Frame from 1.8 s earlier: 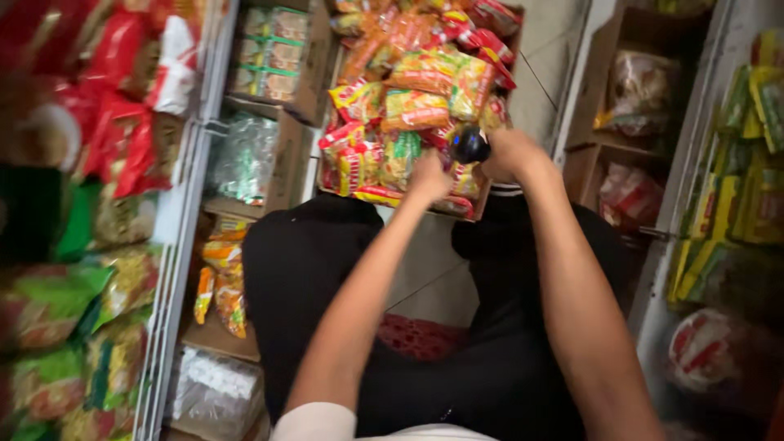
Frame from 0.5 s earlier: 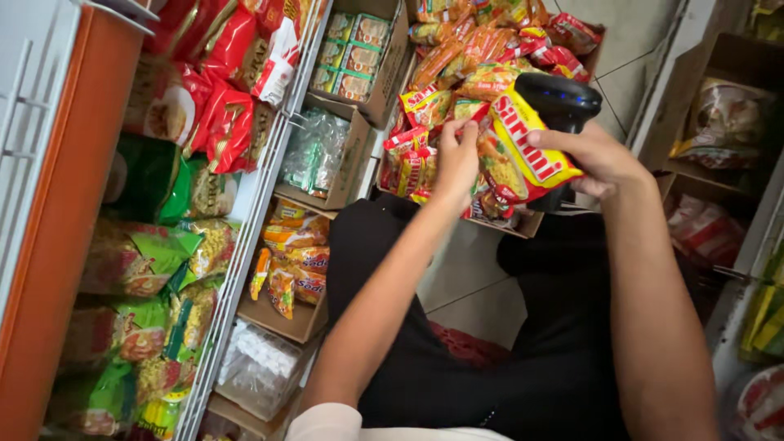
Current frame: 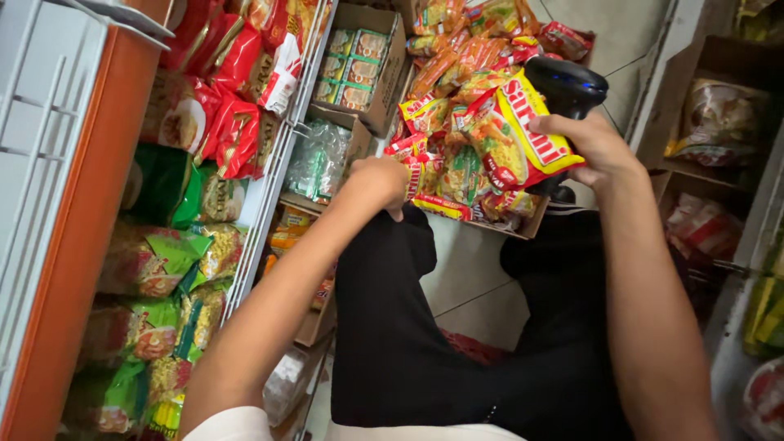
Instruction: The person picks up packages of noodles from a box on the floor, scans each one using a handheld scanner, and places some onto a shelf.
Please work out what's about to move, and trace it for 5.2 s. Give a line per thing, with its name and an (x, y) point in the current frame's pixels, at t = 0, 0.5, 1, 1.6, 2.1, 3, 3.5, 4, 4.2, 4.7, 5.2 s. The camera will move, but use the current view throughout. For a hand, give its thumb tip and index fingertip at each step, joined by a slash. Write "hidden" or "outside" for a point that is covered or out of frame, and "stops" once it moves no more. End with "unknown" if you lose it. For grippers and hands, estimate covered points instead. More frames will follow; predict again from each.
black handheld barcode scanner: (564, 96) (573, 92) (586, 81) (566, 76) (538, 135) (516, 91) (359, 159) outside outside outside (184, 218)
red and yellow Sarimi noodle packet: (517, 132) (515, 126) (519, 113) (473, 79) (467, 85) (491, 147) (325, 150) outside outside outside outside
left hand: (396, 219)/(390, 186) (412, 182)/(391, 186) (467, 209)/(454, 207) (464, 86)/(491, 75) (436, 120)/(441, 122) (448, 137)/(437, 87) (271, 263)/(198, 223) outside outside outside (122, 374)/(42, 356)
right hand: (534, 125)/(534, 101) (538, 121)/(540, 94) (549, 111)/(545, 92) (530, 107)/(538, 94) (525, 143)/(518, 152) (502, 119)/(479, 114) (338, 211)/(338, 175) outside outside outside (197, 273)/(167, 233)

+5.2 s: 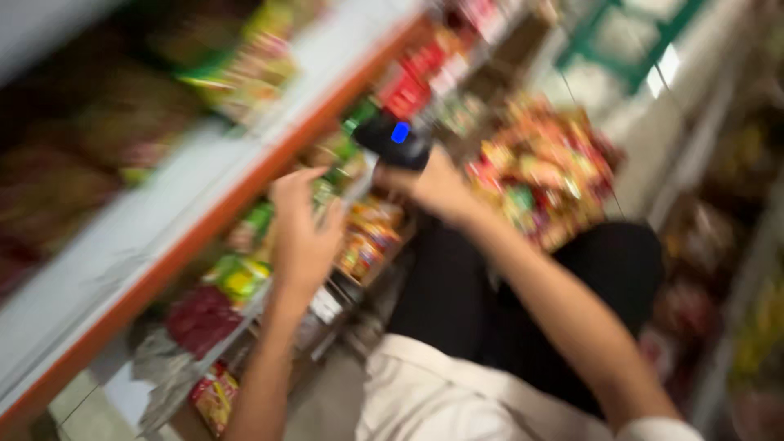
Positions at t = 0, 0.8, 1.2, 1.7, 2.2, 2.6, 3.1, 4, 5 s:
black handheld barcode scanner: (394, 143) (608, 185) (577, 170) (569, 169) (499, 198) (459, 258) (443, 262) (267, 323) (165, 341)
red and yellow Sarimi noodle packet: (507, 228) (507, 228) (533, 215) (548, 162) (456, 197) (385, 239) (362, 274) (192, 433) outside
left hand: (337, 203)/(321, 168) (545, 256)/(548, 249) (539, 267)/(537, 263) (508, 190)/(509, 181) (414, 206)/(449, 199) (354, 246)/(389, 219) (357, 277)/(363, 238) (208, 427)/(140, 423) outside
right hand: (384, 176)/(377, 150) (594, 196)/(601, 191) (566, 183)/(568, 181) (554, 173)/(554, 168) (482, 217)/(481, 211) (455, 285)/(456, 275) (439, 279)/(430, 278) (253, 372)/(245, 338) (170, 380)/(164, 365)

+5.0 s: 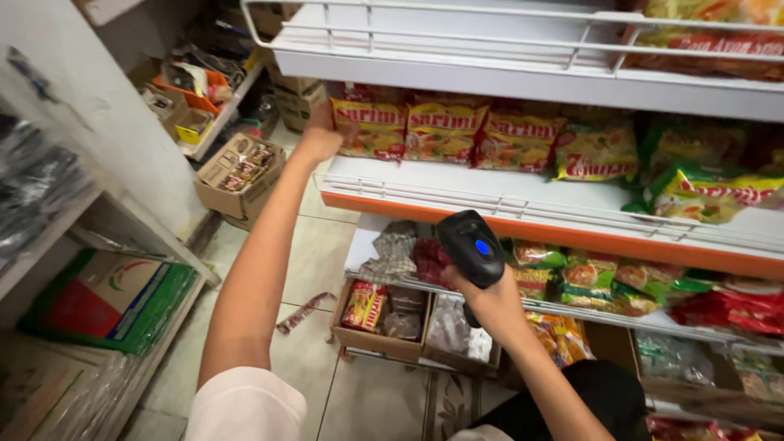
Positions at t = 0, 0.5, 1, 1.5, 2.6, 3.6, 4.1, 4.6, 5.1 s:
black handheld barcode scanner: (472, 252) (545, 264) outside outside outside outside outside outside outside
left hand: (356, 127)/(352, 110) (446, 141)/(419, 121) outside outside outside outside outside outside outside
right hand: (449, 275)/(453, 264) (517, 285)/(522, 275) outside outside outside outside outside outside outside

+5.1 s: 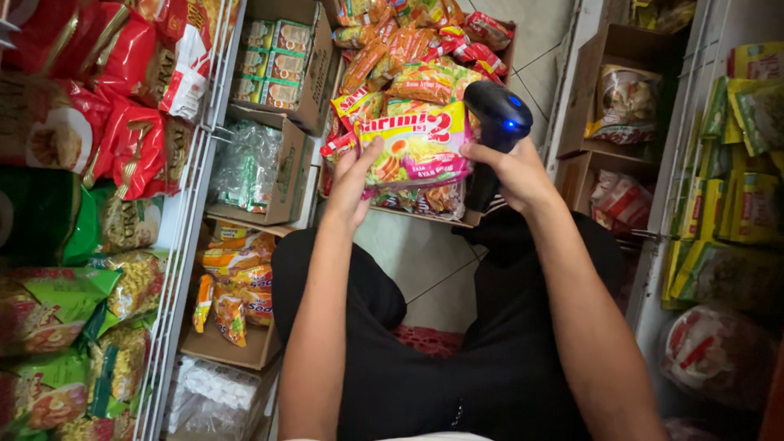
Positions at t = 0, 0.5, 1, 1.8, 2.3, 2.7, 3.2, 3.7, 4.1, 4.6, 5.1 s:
black handheld barcode scanner: (495, 127) (483, 143) (479, 140) (490, 125) (497, 125) (509, 115) (478, 140) (477, 152) (484, 127) (462, 118) (388, 82)
pink and yellow Sarimi Isi 2 noodle packet: (412, 146) (402, 138) (399, 132) (404, 127) (446, 144) (437, 145) (387, 126) (381, 130) (402, 133) (414, 144) (335, 169)
left hand: (375, 141)/(384, 135) (362, 134)/(373, 122) (364, 132)/(374, 120) (364, 126)/(373, 115) (435, 187)/(414, 132) (449, 166)/(429, 134) (408, 145)/(402, 122) (406, 151)/(398, 128) (415, 165)/(383, 127) (417, 179)/(394, 129) (324, 173)/(257, 110)
right hand: (465, 151)/(476, 133) (452, 168)/(461, 151) (447, 170)/(458, 150) (464, 157)/(471, 135) (470, 151)/(476, 130) (484, 138)/(488, 125) (474, 173)/(479, 141) (468, 184)/(472, 170) (467, 127)/(461, 125) (440, 131)/(434, 127) (395, 119)/(372, 112)

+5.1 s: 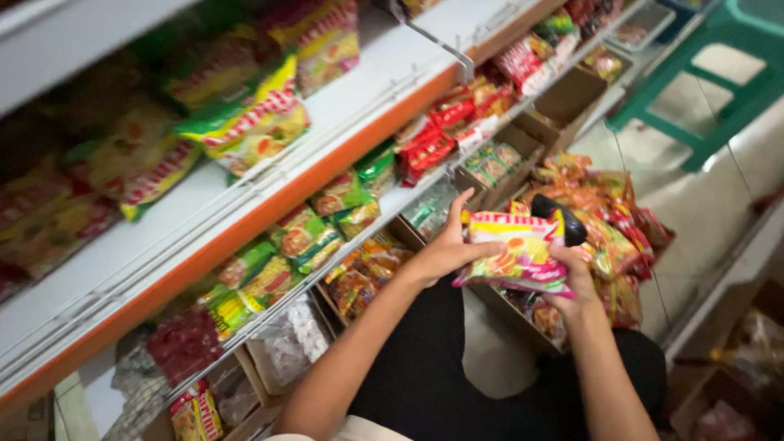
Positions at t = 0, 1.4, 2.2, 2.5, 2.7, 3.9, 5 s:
black handheld barcode scanner: (559, 222) (530, 164) (696, 301) (685, 295) (685, 303) (576, 291) (569, 299)
pink and yellow Sarimi Isi 2 noodle packet: (514, 250) (376, 54) hidden hidden hidden hidden hidden
red and yellow Sarimi noodle packet: (636, 291) (636, 291) (636, 291) (636, 291) (646, 270) (571, 302) (533, 258)
left hand: (503, 249)/(473, 192) (367, 74)/(375, 26) (585, 299)/(595, 292) (607, 313)/(636, 305) (590, 314)/(623, 316) (532, 321)/(539, 309) (515, 279)/(501, 257)
right hand: (551, 248)/(532, 235) (499, 172)/(502, 163) (671, 297)/(672, 298) (656, 300)/(666, 299) (658, 308)/(666, 308) (553, 299)/(557, 293) (557, 290)/(550, 292)

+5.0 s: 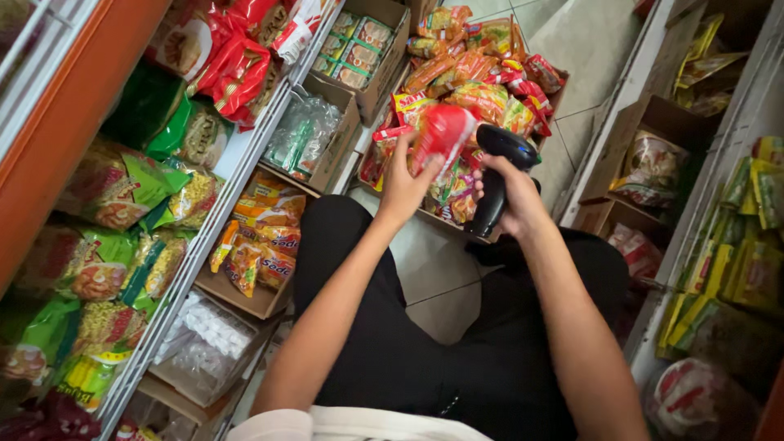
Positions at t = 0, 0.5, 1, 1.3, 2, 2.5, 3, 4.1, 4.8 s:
black handheld barcode scanner: (502, 162) (468, 129) (287, 160) (56, 237) outside (218, 152) (514, 111) (546, 105) (492, 94)
red and yellow Sarimi noodle packet: (443, 142) (391, 161) outside outside outside hidden hidden hidden hidden
orange noodle packet: (466, 105) (466, 105) (466, 105) (466, 105) (466, 105) (466, 105) (466, 105) (479, 108) (443, 89)
left hand: (440, 158)/(419, 134) (367, 145)/(377, 144) (118, 307)/(55, 266) outside outside (83, 272)/(47, 222) (411, 142)/(419, 126) (458, 129)/(477, 99) (453, 124)/(432, 80)
right hand: (488, 156)/(481, 160) (437, 151)/(427, 126) (260, 202)/(264, 173) (41, 296)/(38, 269) outside (212, 195)/(213, 158) (503, 125)/(520, 111) (527, 126)/(542, 119) (480, 120)/(494, 103)

